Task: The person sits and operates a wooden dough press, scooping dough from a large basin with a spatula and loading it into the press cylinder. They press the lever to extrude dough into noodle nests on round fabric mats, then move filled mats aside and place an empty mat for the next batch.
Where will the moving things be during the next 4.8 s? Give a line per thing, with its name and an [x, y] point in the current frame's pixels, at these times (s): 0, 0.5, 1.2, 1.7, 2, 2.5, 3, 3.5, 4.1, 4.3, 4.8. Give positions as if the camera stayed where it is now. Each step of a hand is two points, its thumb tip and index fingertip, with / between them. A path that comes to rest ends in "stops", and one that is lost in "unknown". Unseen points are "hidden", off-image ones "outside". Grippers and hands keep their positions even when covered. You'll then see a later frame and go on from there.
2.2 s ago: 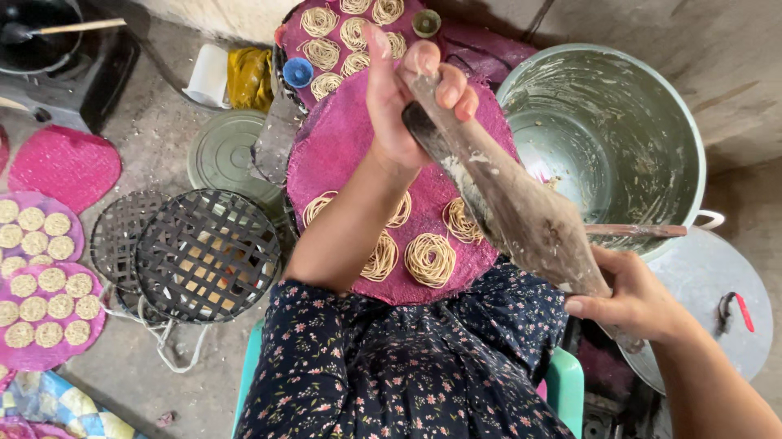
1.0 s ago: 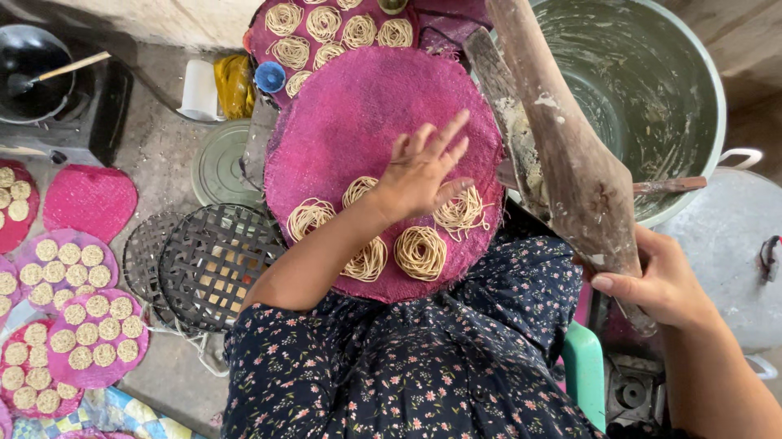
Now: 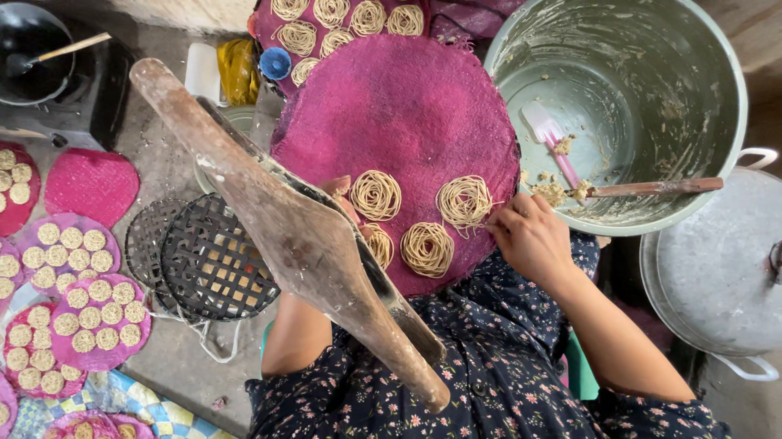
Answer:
wooden press handle with plunger: [297, 238] [314, 242] [326, 240] [340, 226] [487, 131] [516, 111] [499, 103] [483, 112] [496, 148] [503, 132] [520, 108]
wooden press handle with metal cylinder: [336, 219] [353, 232] [363, 230] [407, 281] [452, 150] [484, 132] [465, 118] [450, 128] [463, 156] [467, 144] [483, 111]
left hand: [359, 209]/[337, 160] [368, 214]/[348, 170] [369, 211]/[358, 173] [381, 207]/[373, 174] [461, 177]/[453, 149] outside outside outside [337, 18]/[415, 3] [455, 99]/[466, 101] [444, 141]/[442, 136]
right hand: [489, 230]/[496, 222] [469, 233]/[480, 230] [504, 194]/[509, 188] [567, 178]/[571, 175] [553, 213]/[526, 184] [570, 145]/[540, 187] [565, 143]/[559, 153] [549, 157]/[545, 134] [554, 193]/[552, 169] [547, 184]/[544, 160] [560, 170]/[550, 155]

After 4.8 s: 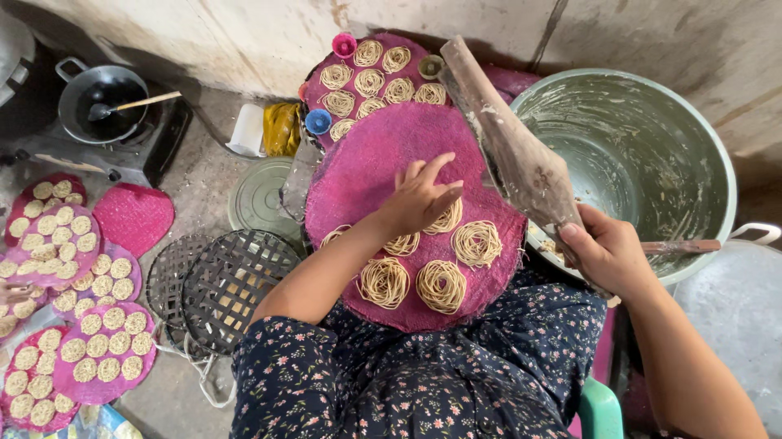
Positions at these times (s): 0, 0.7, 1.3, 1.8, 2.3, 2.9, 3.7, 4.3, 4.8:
wooden press handle with plunger: [529, 171] [526, 164] [567, 145] [684, 236] [705, 253] [554, 197] [515, 209] stops
wooden press handle with metal cylinder: [495, 171] [502, 178] [530, 160] [577, 240] [491, 227] [404, 168] [376, 161] [377, 167] [371, 176]
long wooden spatula: [666, 246] [666, 246] [666, 246] [666, 246] [666, 246] [666, 246] [671, 234] [648, 232] [608, 227]
left hand: [460, 194]/[458, 191] [496, 183]/[484, 174] [525, 181]/[518, 165] [541, 253]/[538, 238] [508, 242]/[533, 196] [442, 187]/[441, 149] [405, 190]/[402, 155] [412, 195]/[403, 162] [408, 205]/[405, 166]
right hand: [566, 226]/[557, 214] [560, 202]/[519, 230] [588, 193]/[570, 183] [645, 252]/[654, 238] outside [569, 247]/[579, 210] [584, 277]/[586, 277] [554, 271]/[556, 263] [534, 258]/[538, 255]

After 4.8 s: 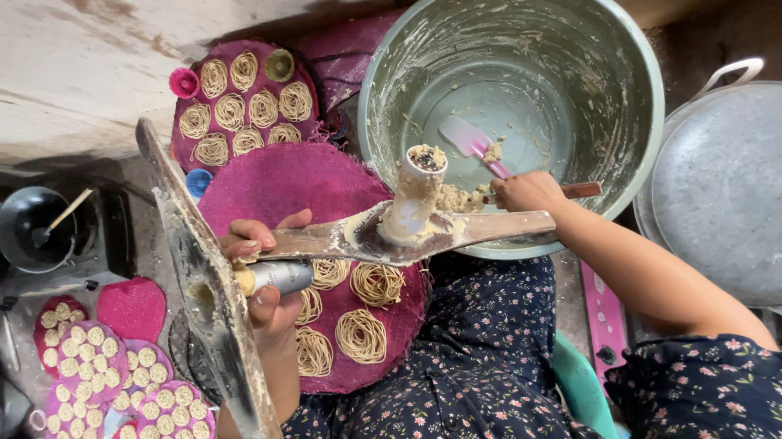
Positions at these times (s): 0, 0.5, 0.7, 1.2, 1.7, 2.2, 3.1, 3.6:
wooden press handle with plunger: [406, 232] [395, 250] [381, 254] [375, 249] [382, 251] [421, 278] [482, 228] [492, 197]
wooden press handle with metal cylinder: [208, 290] [196, 321] [172, 331] [170, 326] [183, 323] [314, 242] [442, 176] [445, 164]
long wooden spatula: [519, 195] [512, 194] [533, 193] [502, 193] [487, 198] [545, 183] hidden hidden
left hand: [272, 293]/[251, 249] [264, 318]/[242, 267] [245, 328]/[224, 281] [239, 324]/[216, 279] [249, 317]/[227, 271] [365, 248]/[358, 220] [445, 164]/[436, 150] [438, 138]/[429, 117]
right hand: [500, 200]/[504, 194] [493, 192]/[501, 183] [509, 187]/[519, 175] [489, 189]/[499, 184] [475, 200]/[486, 191] [554, 161]/[546, 152] [497, 166]/[475, 135] [563, 73]/[557, 42]

